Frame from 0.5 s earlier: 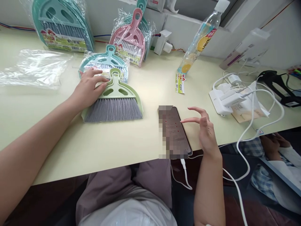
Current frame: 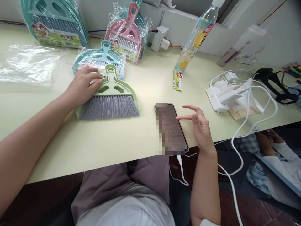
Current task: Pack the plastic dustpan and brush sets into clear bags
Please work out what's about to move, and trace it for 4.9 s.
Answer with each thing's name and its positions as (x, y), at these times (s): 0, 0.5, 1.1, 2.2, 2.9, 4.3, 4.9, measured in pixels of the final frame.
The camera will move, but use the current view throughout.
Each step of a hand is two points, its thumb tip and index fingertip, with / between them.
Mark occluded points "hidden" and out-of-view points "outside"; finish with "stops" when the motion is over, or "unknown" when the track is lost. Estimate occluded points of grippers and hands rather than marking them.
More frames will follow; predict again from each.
right hand: (195, 114)/(178, 117) (190, 120)/(182, 111) (190, 122)/(180, 112) (187, 123)/(179, 116) (189, 124)/(176, 118) stops

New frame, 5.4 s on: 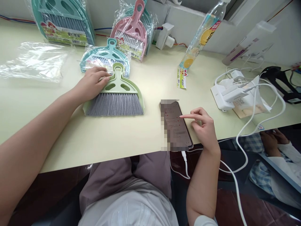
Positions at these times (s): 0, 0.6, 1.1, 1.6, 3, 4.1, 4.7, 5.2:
green plastic dustpan: (116, 92) (116, 92) (116, 92) (116, 92) (126, 95) (107, 88) (102, 89) (121, 95)
green brush with grey bristles: (116, 96) (116, 96) (116, 96) (116, 96) (120, 99) (150, 86) (148, 97) (121, 98)
left hand: (110, 77)/(113, 77) (110, 77)/(112, 77) (110, 78)/(112, 77) (110, 78)/(111, 80) (115, 78)/(117, 77) (98, 70)/(101, 73) (90, 71)/(86, 75) (118, 80)/(121, 82)
right hand: (193, 122)/(180, 116) (194, 122)/(181, 112) (194, 122)/(189, 104) (191, 118)/(191, 103) (114, 76)/(121, 76) (157, 66)/(153, 77) (147, 84)/(152, 85) (122, 78)/(130, 84)

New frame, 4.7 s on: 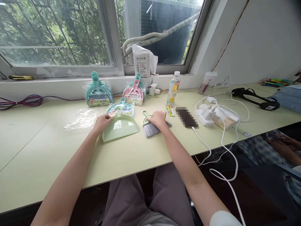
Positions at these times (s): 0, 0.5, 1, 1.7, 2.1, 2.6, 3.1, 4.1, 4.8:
green plastic dustpan: (120, 127) (133, 128) (135, 132) (133, 129) (130, 118) (112, 106) (105, 104) (85, 98) (80, 101)
green brush with grey bristles: (151, 126) (133, 130) (133, 132) (132, 130) (130, 120) (113, 109) (106, 107) (87, 101) (83, 103)
bagged blue dustpan and brush set: (121, 107) (121, 107) (121, 107) (121, 107) (121, 107) (121, 107) (123, 108) (140, 105) (140, 105)
empty clear plastic bag: (83, 119) (83, 119) (83, 119) (83, 119) (83, 119) (83, 119) (83, 119) (83, 119) (87, 128)
left hand: (114, 118)/(111, 120) (131, 120)/(132, 120) (132, 122)/(131, 124) (130, 122)/(130, 123) (124, 117)/(124, 117) (103, 110)/(104, 107) (97, 108)/(98, 104) (77, 106)/(77, 99) (72, 109)/(74, 103)
right hand: (148, 118)/(152, 118) (133, 118)/(138, 121) unknown

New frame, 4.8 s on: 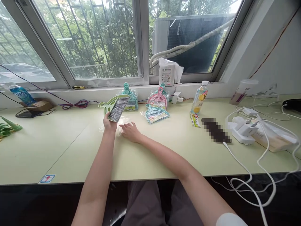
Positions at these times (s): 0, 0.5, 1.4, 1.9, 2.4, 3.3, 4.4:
green plastic dustpan: (115, 105) (138, 108) (151, 116) (156, 119) (152, 116) (149, 116) (150, 116)
green brush with grey bristles: (117, 107) (139, 111) (152, 119) (157, 122) (153, 119) (150, 119) (150, 118)
empty clear plastic bag: (119, 128) (136, 135) stops
yellow-green paper label: (195, 121) (196, 121) (176, 118) (159, 127) (154, 123) stops
black smartphone: (216, 131) (216, 131) (216, 131) (216, 131) (214, 129) (216, 129) (207, 159)
left hand: (110, 112)/(111, 107) (131, 113)/(130, 107) (147, 119)/(145, 114) (152, 123)/(151, 119) (149, 125)/(146, 116) stops
right hand: (122, 133)/(119, 127) (178, 120)/(179, 115) (179, 116)/(180, 111) (164, 121)/(165, 120) (212, 118)/(208, 118) (227, 128)/(228, 125) (208, 170)/(222, 152)

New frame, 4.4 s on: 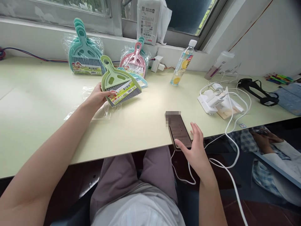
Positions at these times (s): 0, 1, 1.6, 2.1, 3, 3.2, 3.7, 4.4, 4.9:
right hand: (178, 140)/(192, 122) (183, 133)/(187, 121) (189, 129)/(189, 121) (189, 129)/(189, 121) (185, 131)/(187, 121) (187, 130)/(188, 120) (184, 116)/(177, 113) (182, 111)/(170, 111) (178, 119)/(175, 109)

